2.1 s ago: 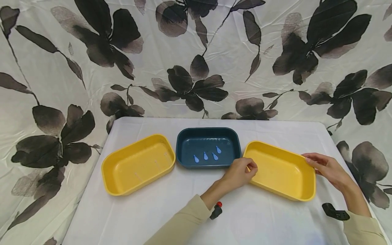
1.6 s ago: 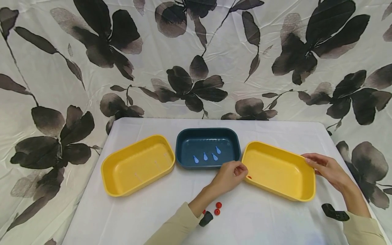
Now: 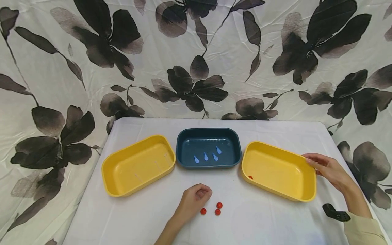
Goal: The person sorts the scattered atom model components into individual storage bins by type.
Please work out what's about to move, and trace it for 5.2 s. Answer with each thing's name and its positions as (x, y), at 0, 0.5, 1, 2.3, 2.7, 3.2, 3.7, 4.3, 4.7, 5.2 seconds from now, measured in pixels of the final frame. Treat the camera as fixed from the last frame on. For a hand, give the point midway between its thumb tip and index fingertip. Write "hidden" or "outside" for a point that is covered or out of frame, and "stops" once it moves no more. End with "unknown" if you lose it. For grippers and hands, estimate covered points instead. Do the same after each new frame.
small red atom ball: (203, 211) (203, 211) (203, 209) hidden (214, 180) (220, 174) (235, 167) hidden hidden hidden
left hand: (206, 190) (203, 202) (203, 207) (211, 186) (216, 180) (222, 174) (234, 167) (244, 163) (248, 162) (254, 162)

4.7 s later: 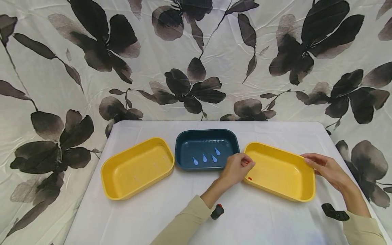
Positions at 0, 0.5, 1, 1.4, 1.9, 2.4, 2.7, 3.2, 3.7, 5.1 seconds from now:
small red atom ball: hidden hidden (259, 166) hidden hidden hidden hidden hidden (250, 179) (250, 179)
left hand: (247, 163) (252, 163) (257, 168) (256, 173) (256, 177) (259, 174) (258, 171) (253, 169) (243, 169) (220, 187)

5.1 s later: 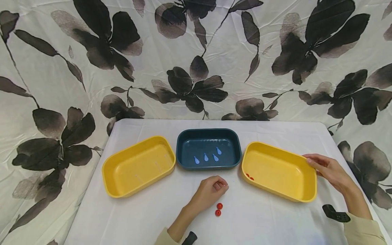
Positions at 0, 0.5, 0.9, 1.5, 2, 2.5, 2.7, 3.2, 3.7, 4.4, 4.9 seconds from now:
small red atom ball: (219, 206) (219, 206) (219, 204) (219, 203) (220, 196) (224, 186) (227, 183) (234, 174) (242, 169) (252, 165) hidden
left hand: (221, 186) (219, 197) (217, 202) (218, 203) (218, 196) (222, 187) (225, 183) (232, 175) (240, 170) (252, 166) (258, 168)

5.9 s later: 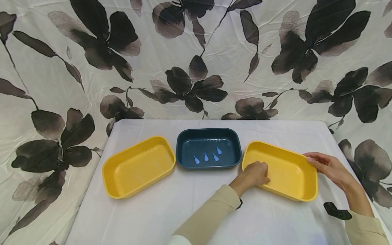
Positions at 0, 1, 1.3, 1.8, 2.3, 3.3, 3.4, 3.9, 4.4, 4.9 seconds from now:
left hand: (259, 179) (261, 176) (258, 175) (255, 173) (248, 176) (231, 186) (230, 188) (222, 197) (219, 206) (217, 211)

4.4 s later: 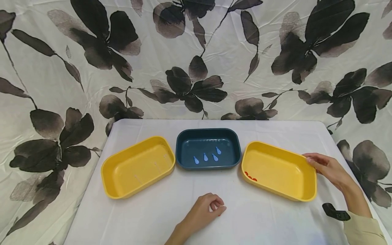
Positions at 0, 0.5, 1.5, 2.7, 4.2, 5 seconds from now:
small red atom ball: (218, 212) (218, 212) (220, 195) (239, 171) (260, 163) hidden
left hand: (219, 206) (217, 211) (221, 195) (239, 171) (259, 163) (263, 173)

